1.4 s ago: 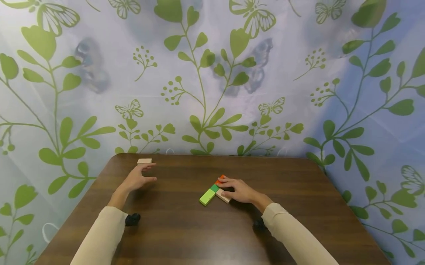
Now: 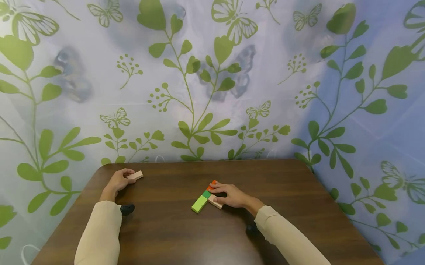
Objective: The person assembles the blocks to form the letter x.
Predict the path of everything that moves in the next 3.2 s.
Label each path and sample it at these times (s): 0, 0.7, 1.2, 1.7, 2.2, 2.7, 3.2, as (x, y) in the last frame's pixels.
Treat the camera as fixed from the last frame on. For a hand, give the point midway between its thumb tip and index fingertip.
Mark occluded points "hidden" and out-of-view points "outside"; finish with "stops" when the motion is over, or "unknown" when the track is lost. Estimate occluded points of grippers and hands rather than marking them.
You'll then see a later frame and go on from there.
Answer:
plain wooden block: (135, 176) (152, 176) (154, 178) (162, 181) (178, 184) (190, 186) (196, 189)
left hand: (136, 178) (154, 177) (156, 179) (164, 182) (179, 185) (192, 187) (199, 190)

